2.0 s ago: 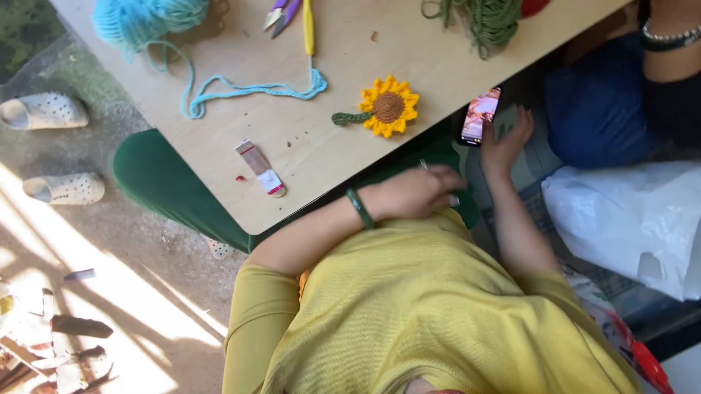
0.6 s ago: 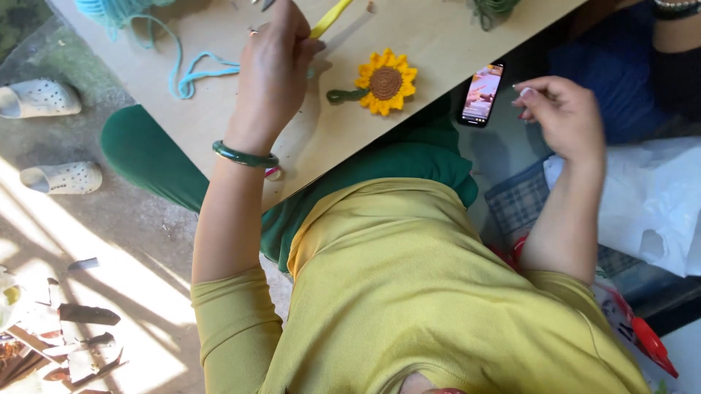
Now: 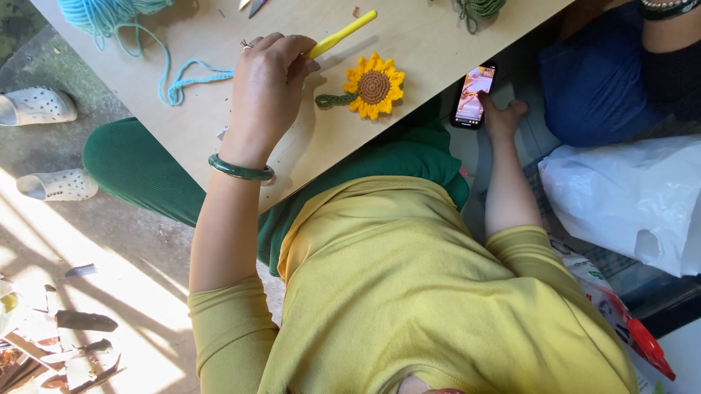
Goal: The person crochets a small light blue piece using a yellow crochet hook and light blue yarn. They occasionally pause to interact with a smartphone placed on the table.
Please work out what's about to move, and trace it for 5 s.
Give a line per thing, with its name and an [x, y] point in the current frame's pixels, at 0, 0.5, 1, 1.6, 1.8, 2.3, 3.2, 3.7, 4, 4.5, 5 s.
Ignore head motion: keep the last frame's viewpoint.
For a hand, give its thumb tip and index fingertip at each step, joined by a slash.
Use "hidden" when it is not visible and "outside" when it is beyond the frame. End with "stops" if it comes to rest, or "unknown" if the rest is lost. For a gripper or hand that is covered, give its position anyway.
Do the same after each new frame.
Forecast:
yellow crochet hook: [332, 41] [330, 39] [333, 38] [327, 30] [318, 31] [338, 20] [358, 35] [368, 36] [383, 42] [379, 77] [400, 84]
small light blue crochet piece: hidden hidden hidden [305, 85] [300, 85] [315, 78] [331, 89] [337, 92] [345, 97] [348, 105] [351, 112]
left hand: [307, 58]/[314, 47] [306, 57]/[311, 45] [315, 57]/[315, 47] [319, 53]/[318, 48] [318, 51]/[316, 44] [336, 42]/[333, 34] [352, 58]/[350, 44] [359, 62]/[357, 50] [370, 71]/[368, 59] [375, 99]/[349, 84] [367, 120]/[361, 84]
right hand: [481, 92]/[511, 100] [487, 85]/[511, 100] [477, 91]/[510, 100] [474, 93]/[510, 101] [501, 84]/[520, 104] [456, 92]/[456, 80] [504, 130]/[498, 123] [502, 127]/[499, 122] [511, 86]/[520, 68] [388, 67]/[380, 73] [418, 78]/[405, 72]

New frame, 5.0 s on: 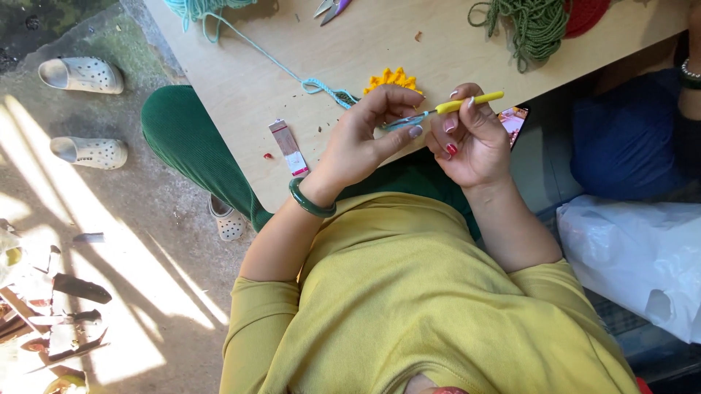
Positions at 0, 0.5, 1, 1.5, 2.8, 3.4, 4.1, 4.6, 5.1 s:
yellow crochet hook: [455, 105] [438, 129] [449, 113] [451, 127] [479, 143] [573, 164] [494, 173] stops
small light blue crochet piece: [405, 123] [394, 135] [410, 130] [409, 138] [392, 135] [400, 128] stops
left hand: [418, 132]/[420, 99] [411, 144]/[395, 94] [372, 134]/[373, 119] [406, 149]/[407, 103] [404, 131]/[401, 110] [389, 121]/[392, 105] [388, 129]/[387, 107] stops
right hand: [471, 102]/[460, 95] [426, 129]/[438, 121] [457, 116]/[454, 106] [455, 130]/[449, 121] [476, 140]/[467, 130] [551, 156]/[565, 146] [492, 178]/[498, 152] stops

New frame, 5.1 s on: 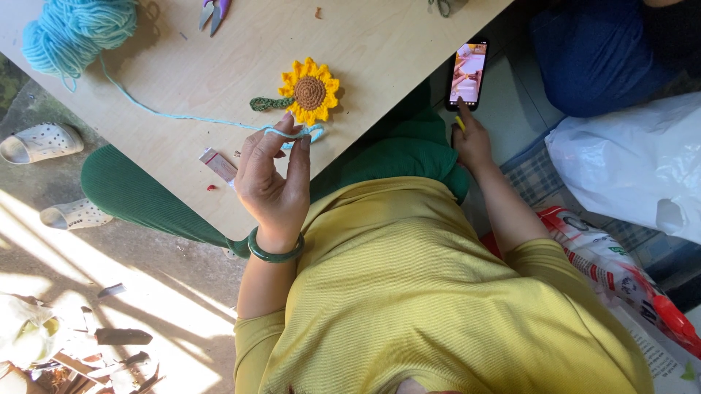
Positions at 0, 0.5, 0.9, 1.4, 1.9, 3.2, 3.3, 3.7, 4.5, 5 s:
yellow crochet hook: [460, 123] [500, 100] [541, 76] [583, 74] hidden [391, 106] [379, 109] [382, 131] [387, 195] [386, 196]
small light blue crochet piece: [313, 134] [311, 136] [310, 135] [313, 136] [318, 138] [309, 135] [309, 135] [310, 139] [298, 138] [304, 141]
left hand: [303, 137]/[286, 117] [301, 139]/[290, 125] [303, 142]/[290, 133] [313, 143]/[292, 120] [316, 146]/[301, 120] [317, 133]/[297, 106] [315, 136]/[299, 111] [312, 142]/[303, 117] [297, 135]/[275, 103] [304, 139]/[281, 106]
right hand: [460, 127]/[462, 97] [474, 107]/[471, 64] [532, 76]/[576, 31] [562, 55]/[597, 21] [469, 111]/[462, 79] [370, 115]/[372, 101] [359, 119]/[361, 104] [360, 137]/[365, 121] [368, 199]/[350, 194] [370, 208]/[349, 197]

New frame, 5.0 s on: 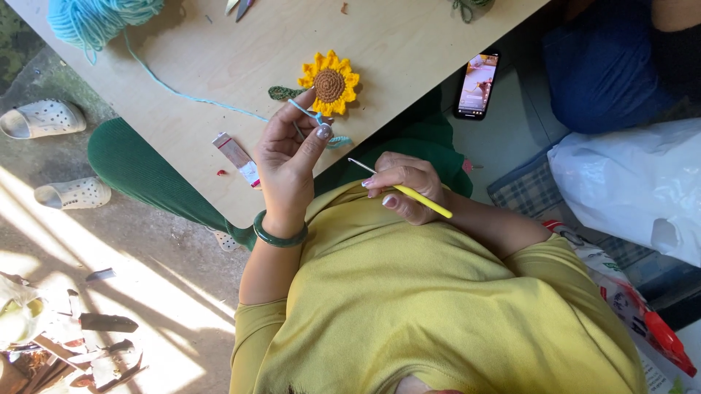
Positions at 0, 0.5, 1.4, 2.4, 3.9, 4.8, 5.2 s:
yellow crochet hook: [403, 189] [403, 191] [401, 189] [403, 189] [441, 140] [412, 92] [413, 84]
small light blue crochet piece: [326, 129] [328, 127] [330, 128] [336, 126] [349, 134] [363, 148] [365, 146]
left hand: [327, 128]/[307, 93] [329, 126]/[312, 93] [332, 127]/[316, 95] [339, 128]/[323, 94] [359, 135]/[331, 89] [367, 155]/[364, 127] [368, 154]/[370, 134]
right hand: [387, 200]/[366, 188] [397, 199]/[365, 194] [390, 203]/[364, 190] [399, 195]/[365, 190] [433, 123]/[416, 140] [362, 88]/[375, 98] [363, 75]/[372, 82]

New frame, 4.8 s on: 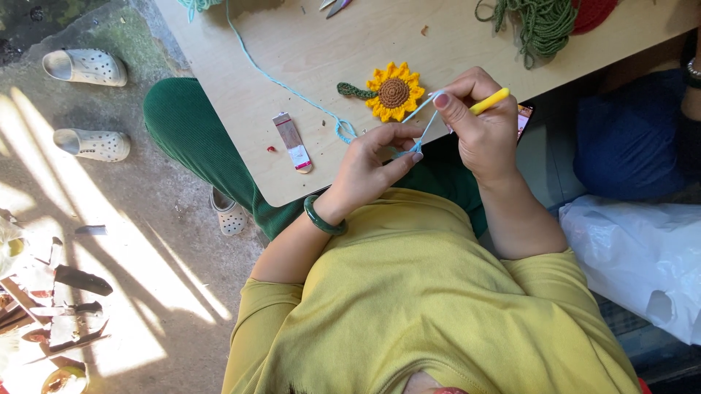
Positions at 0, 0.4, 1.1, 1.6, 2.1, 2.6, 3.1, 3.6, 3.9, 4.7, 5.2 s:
yellow crochet hook: [480, 106] [481, 100] [497, 148] [477, 154] [477, 157] [475, 161] [457, 171] [478, 155] [482, 137] [476, 133] [470, 154]
small light blue crochet piece: [416, 149] [418, 148] [407, 128] [408, 130] [411, 134] [412, 137] [419, 151] [427, 152] [438, 149] [431, 145] [423, 149]
left hand: [419, 156]/[423, 130] [419, 156]/[426, 138] [411, 135]/[400, 109] [414, 138]/[408, 113] [414, 141]/[411, 119] [418, 144]/[415, 122] [428, 161]/[426, 135] [427, 167]/[430, 134] [423, 160]/[436, 122] [413, 151]/[412, 149] [413, 144]/[413, 153]
right hand: [436, 92]/[442, 105] [439, 82]/[442, 91] [497, 137]/[471, 140] [461, 147]/[459, 137] [458, 148]/[455, 140] [457, 152]/[455, 143] [435, 164]/[439, 157] [457, 152]/[449, 152] [469, 140]/[473, 137] [461, 140]/[469, 134] [436, 168]/[444, 131]

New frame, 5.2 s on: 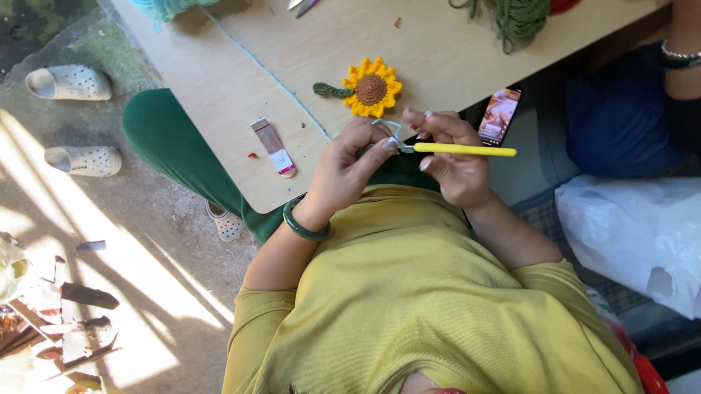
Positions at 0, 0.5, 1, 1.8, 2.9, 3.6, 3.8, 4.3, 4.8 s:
yellow crochet hook: [449, 149] [441, 138] [443, 137] [447, 140] [435, 128] [418, 129] [421, 120] [381, 44] [371, 74]
small light blue crochet piece: [402, 147] [393, 141] [394, 140] [398, 141] [388, 134] [378, 122] [378, 121] [344, 68] [330, 99]
left hand: [391, 143]/[393, 152] [381, 133]/[384, 149] [380, 131]/[385, 147] [383, 133]/[387, 149] [376, 127]/[377, 139] [387, 130]/[382, 118] [376, 128]/[372, 118] [240, 95]/[206, 69] [311, 115]/[281, 103]
right hand: [417, 165]/[423, 127] [485, 144]/[528, 117] [481, 137]/[513, 107] [472, 131]/[509, 105] [418, 137]/[425, 101] [393, 125]/[409, 120] [396, 119]/[412, 116] [368, 48]/[380, 37] [355, 80]/[373, 66]

